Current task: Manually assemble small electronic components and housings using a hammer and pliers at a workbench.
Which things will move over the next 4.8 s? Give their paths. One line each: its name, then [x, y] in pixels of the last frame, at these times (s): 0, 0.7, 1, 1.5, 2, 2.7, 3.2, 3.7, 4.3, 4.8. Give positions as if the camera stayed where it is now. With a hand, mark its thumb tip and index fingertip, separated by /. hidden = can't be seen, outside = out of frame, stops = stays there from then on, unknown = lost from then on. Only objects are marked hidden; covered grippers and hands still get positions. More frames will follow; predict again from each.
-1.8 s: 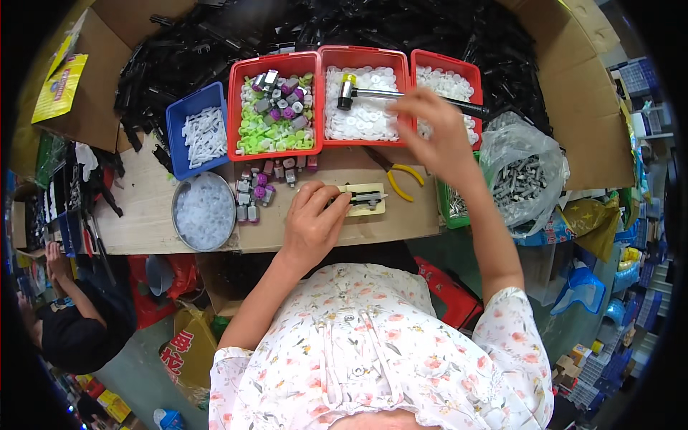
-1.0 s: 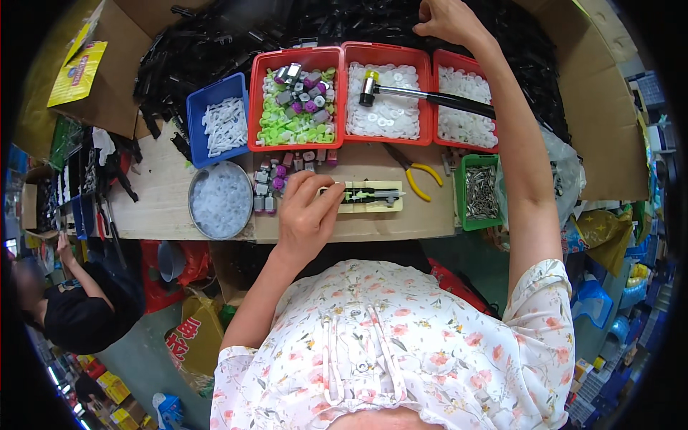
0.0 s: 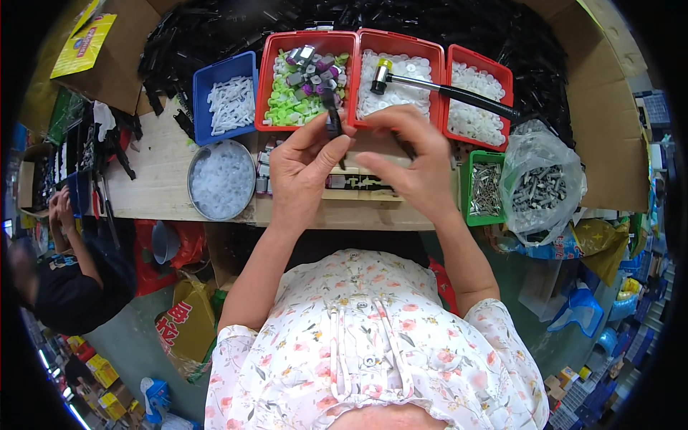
mallet with black handle and yellow tip: [441, 89] [441, 89] [441, 89] [441, 89] [441, 89] [447, 188] [445, 210] [437, 212] [435, 215] [445, 205]
black housing cover: [334, 124] [363, 180] [361, 179] [366, 178] [373, 180] [370, 188] stops
left hand: [345, 146]/[342, 118] [316, 181]/[310, 152] [318, 185]/[314, 163] [347, 194]/[350, 177] [359, 200]/[367, 183] [358, 199]/[367, 181] [357, 198]/[368, 182] [356, 197]/[368, 182] [356, 196]/[367, 181] [366, 214]/[373, 191]
right hand: [363, 157]/[371, 119] [392, 194]/[395, 173] [383, 195]/[387, 175] [380, 193]/[383, 173] [399, 166]/[400, 147] [445, 185]/[440, 167] [441, 214]/[434, 186] [437, 210]/[431, 183] [428, 215]/[424, 189] [434, 206]/[430, 176]

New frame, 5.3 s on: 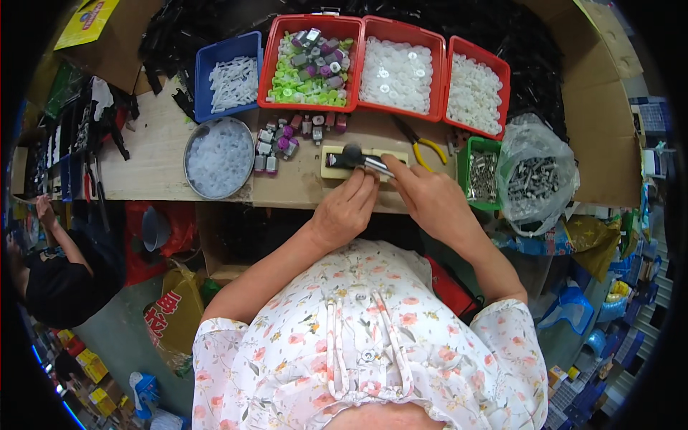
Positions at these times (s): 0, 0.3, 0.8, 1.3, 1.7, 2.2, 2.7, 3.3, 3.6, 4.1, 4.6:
mallet with black handle and yellow tip: [403, 180] [407, 182] [425, 189] [471, 205] [455, 117] [437, 78] stops
yellow-handled pliers: [418, 142] [418, 142] [418, 142] [418, 142] [418, 142] [420, 142] [420, 147] [408, 166] [409, 188] [404, 177] [414, 146]
black housing base with gears: [360, 166] [360, 166] [360, 166] [360, 166] [389, 168] [367, 140] [337, 152] [358, 156] [342, 185] [273, 235] hidden
black housing cover: [360, 161] [360, 161] [360, 161] [360, 161] [378, 163] [358, 139] [339, 148] [349, 156] [353, 181] [283, 229] hidden
left hand: [366, 201]/[373, 176] [363, 201]/[371, 179] [352, 185]/[361, 170] [354, 186]/[364, 171] [369, 177]/[376, 163] [362, 140]/[367, 127] [342, 133]/[350, 115] [365, 164]/[367, 140] [363, 186]/[370, 174] [291, 240]/[296, 233] [181, 114]/[181, 125]
right hand: [403, 182]/[390, 152] [406, 184]/[397, 156] [423, 192]/[419, 164] [450, 202]/[450, 176] [444, 115]/[439, 92] [430, 161]/[434, 150] [428, 167]/[429, 158] [421, 189]/[415, 172] [425, 203]/[421, 193] [415, 193]/[407, 182] [426, 167]/[428, 144]

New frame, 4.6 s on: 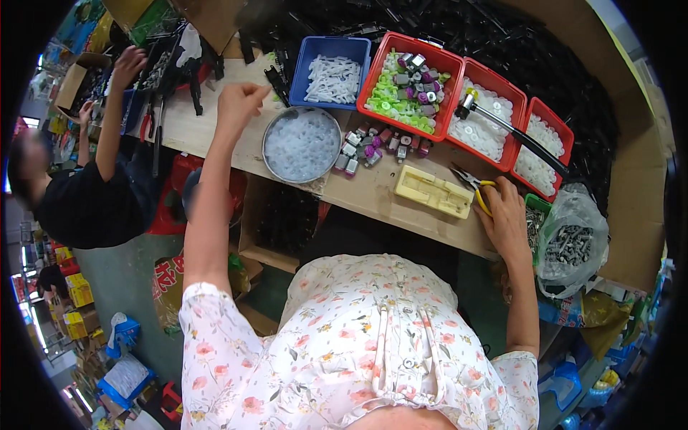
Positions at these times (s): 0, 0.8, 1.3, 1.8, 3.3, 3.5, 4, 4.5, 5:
black housing base: hidden [371, 116] [447, 188] [456, 186] [439, 190] [439, 190] [432, 186] stops
left hand: [270, 90]/[265, 101] [353, 103]/[358, 104] [278, 117]/[270, 105] [280, 98]/[263, 95] [252, 102]/[248, 100] [251, 99]/[248, 97] [372, 73]/[371, 67] [263, 62]/[258, 59] [263, 68]/[262, 58]
right hand: [482, 208]/[489, 188] [438, 196]/[448, 162] [478, 206]/[473, 191] [486, 211]/[481, 196] [473, 206]/[468, 195] [469, 206]/[464, 195] [455, 209]/[455, 196] [459, 218]/[454, 203] [463, 216]/[458, 200]

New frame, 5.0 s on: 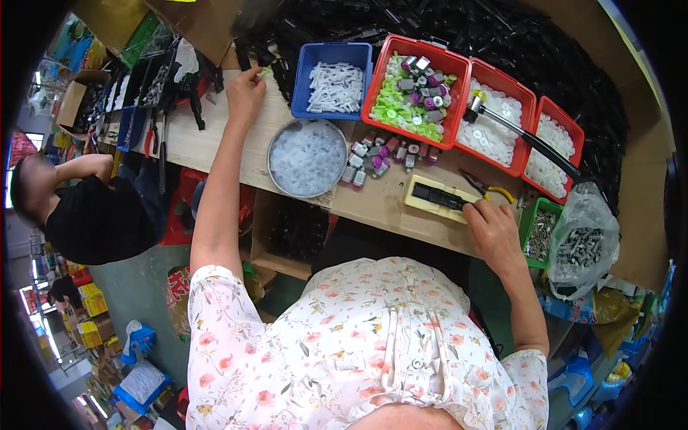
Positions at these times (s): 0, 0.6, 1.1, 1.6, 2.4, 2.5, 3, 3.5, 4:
small silver motor with purple cap: hidden hidden hidden hidden [375, 158] [392, 151] [407, 161] [438, 192] [425, 192]
green gear with shaft: [264, 72] [268, 71] [272, 70] [408, 94] [378, 186] [385, 177] [382, 175] [380, 173] [377, 172]
left hand: [262, 79]/[260, 68] [249, 90]/[244, 89] [269, 72]/[268, 72] [400, 97]/[402, 84] [371, 194]/[369, 184] [381, 187]/[381, 177] [397, 171]/[404, 156] [419, 199]/[428, 179] [403, 203]/[411, 190]
right hand: [474, 222]/[468, 207] [468, 225]/[464, 211] [464, 226]/[461, 211] [380, 176]/[372, 161] [381, 160]/[383, 147] [389, 150]/[389, 142] [414, 165]/[406, 152] [437, 201]/[439, 182] [428, 202]/[432, 186]

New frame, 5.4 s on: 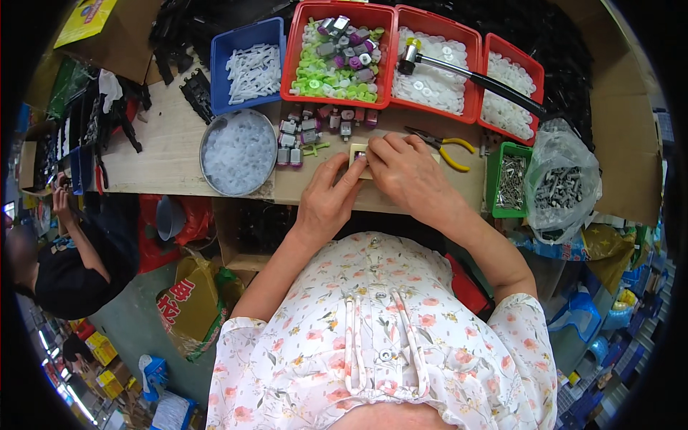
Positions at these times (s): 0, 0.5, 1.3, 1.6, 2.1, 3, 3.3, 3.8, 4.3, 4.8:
small green gear: hidden hidden hidden hidden hidden [390, 138] [395, 142] [398, 143] [394, 146] [398, 150]
thin metal pin: hidden hidden [517, 168] [504, 159] [474, 147] [397, 142] [397, 144] [402, 146] [396, 148] [401, 152]
left hand: [354, 185]/[362, 159] [373, 153]/[377, 135] [393, 79]/[393, 75] [308, 87]/[308, 75] [306, 84]/[313, 74] [380, 132]/[384, 130] [386, 137]/[388, 134] [389, 139]/[390, 134] [385, 141]/[387, 136] [387, 147]/[390, 138]
right hand: [379, 174]/[374, 157] [499, 173]/[502, 163] [518, 174]/[520, 169] [508, 165]/[510, 158] [481, 154]/[482, 147] [404, 151]/[405, 141] [403, 149]/[404, 141] [406, 153]/[409, 144] [404, 155]/[405, 147] [407, 153]/[409, 140]

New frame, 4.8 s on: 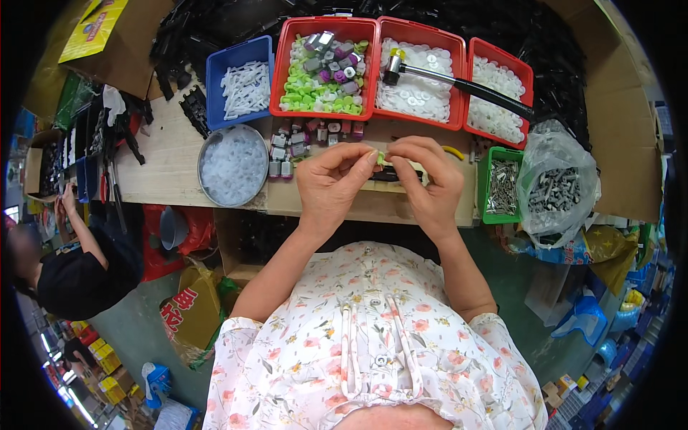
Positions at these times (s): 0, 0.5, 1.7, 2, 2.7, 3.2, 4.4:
small green gear: [381, 160] [375, 176] [368, 171] [370, 171] [370, 171] [370, 171] hidden
thin metal pin: [385, 161] [378, 176] hidden hidden hidden hidden hidden
left hand: [371, 158]/[375, 148] [377, 193]/[377, 167] [367, 197]/[371, 179] [368, 194]/[369, 179] [410, 99]/[408, 95] [417, 100]/[416, 94] [403, 155]/[406, 145]
right hand: [391, 162]/[393, 149] [385, 177]/[385, 169] [382, 175]/[380, 165] [437, 171]/[438, 162] [501, 174]/[503, 171] [505, 175]/[507, 172] [409, 166]/[413, 168]

